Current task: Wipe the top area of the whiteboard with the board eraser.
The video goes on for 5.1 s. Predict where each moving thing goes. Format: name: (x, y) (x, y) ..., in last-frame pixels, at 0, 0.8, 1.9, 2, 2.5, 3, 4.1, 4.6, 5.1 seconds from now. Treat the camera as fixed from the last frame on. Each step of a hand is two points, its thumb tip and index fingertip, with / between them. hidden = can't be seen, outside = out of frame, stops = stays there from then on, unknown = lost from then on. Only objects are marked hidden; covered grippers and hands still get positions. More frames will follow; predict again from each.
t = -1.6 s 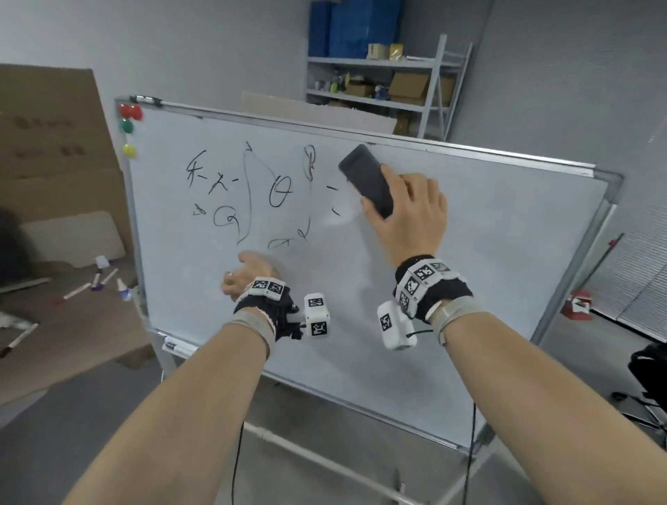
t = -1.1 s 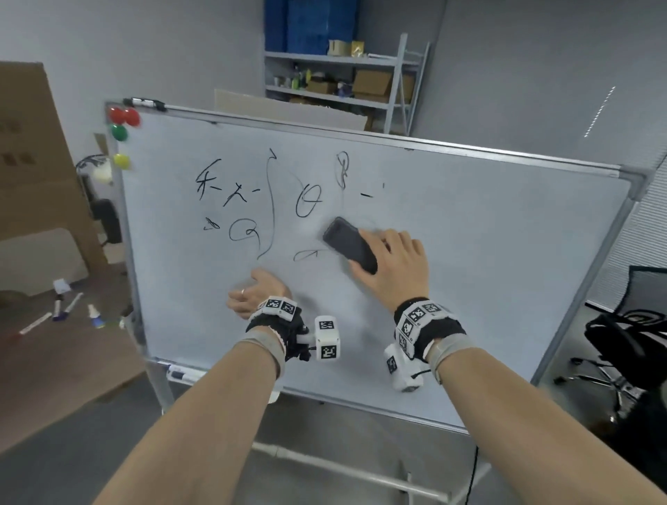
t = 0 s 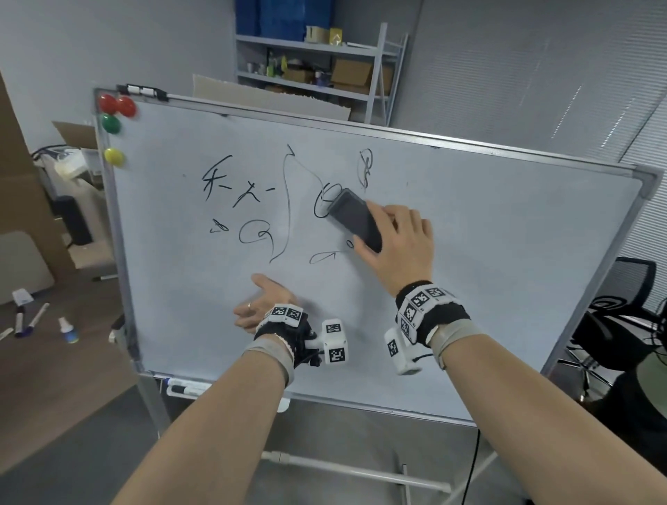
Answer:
dark gray board eraser: (357, 220) (381, 196) (318, 194) (359, 163) (352, 178) (368, 215) (288, 249) (300, 243) (315, 210)
left hand: (253, 278)/(240, 311) (243, 276)/(229, 310) (211, 267)/(202, 308) (208, 265)/(198, 307) (208, 264)/(201, 301) (211, 266)/(197, 306) (202, 268)/(169, 301) (199, 264)/(158, 306) (187, 179)/(169, 166)
right hand: (361, 233)/(376, 203) (379, 210)/(402, 184) (329, 210)/(335, 174) (360, 184)/(379, 154) (355, 199)/(375, 168) (368, 232)/(392, 208) (286, 265)/(309, 245) (291, 257)/(322, 246) (303, 226)/(337, 215)

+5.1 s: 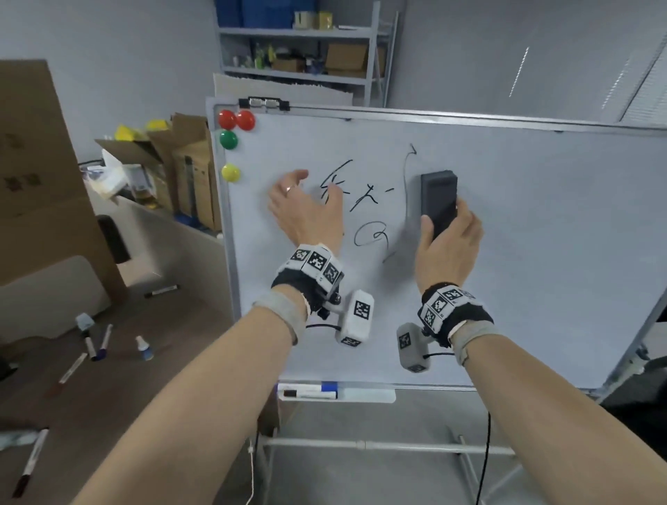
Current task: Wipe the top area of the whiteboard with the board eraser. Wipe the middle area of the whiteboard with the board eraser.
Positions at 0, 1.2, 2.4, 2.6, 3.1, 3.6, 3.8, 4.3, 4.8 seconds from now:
dark gray board eraser: (439, 203) (303, 207) (353, 198) (343, 246) (364, 245) (386, 241) (451, 175) (459, 176) (420, 215)
left hand: (326, 187)/(302, 176) (308, 121)/(320, 100) (319, 134)/(320, 104) (337, 141)/(324, 106) (340, 145)/(321, 107) (347, 141)/(328, 107) stops
right hand: (429, 219)/(460, 206) (312, 218)/(314, 182) (360, 214)/(372, 185) (350, 257)/(349, 229) (373, 257)/(375, 227) (394, 254)/(400, 225) (449, 197)/(471, 172) (456, 194)/(482, 172) (425, 232)/(444, 208)

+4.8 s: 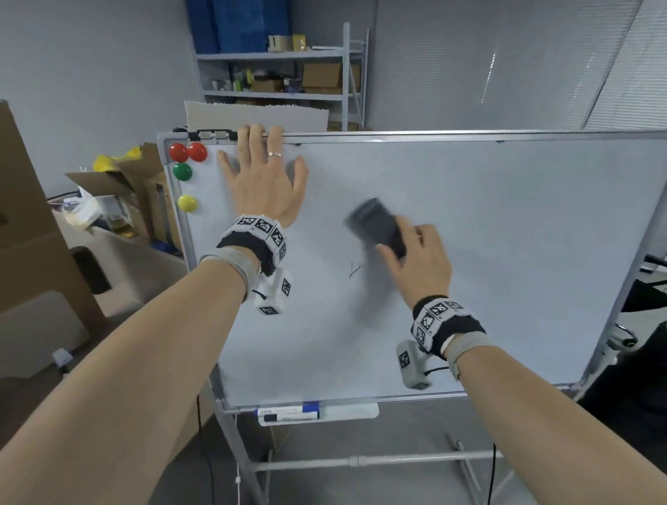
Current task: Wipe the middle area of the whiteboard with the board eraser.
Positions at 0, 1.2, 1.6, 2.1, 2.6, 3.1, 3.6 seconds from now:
dark gray board eraser: (379, 228) (369, 207) (457, 249) (407, 247) (313, 216) (255, 229) (247, 283)
left hand: (296, 160)/(278, 132) (285, 157)/(271, 133) (343, 156)/(319, 134) (347, 160)/(332, 130) (204, 184)/(155, 170) (175, 214)/(188, 234) (167, 254)/(190, 264)
right hand: (385, 245)/(402, 220) (369, 228)/(390, 207) (449, 258)/(475, 260) (405, 258)/(430, 252) (314, 235)/(334, 214) (261, 249)/(269, 219) (257, 297)/(258, 269)

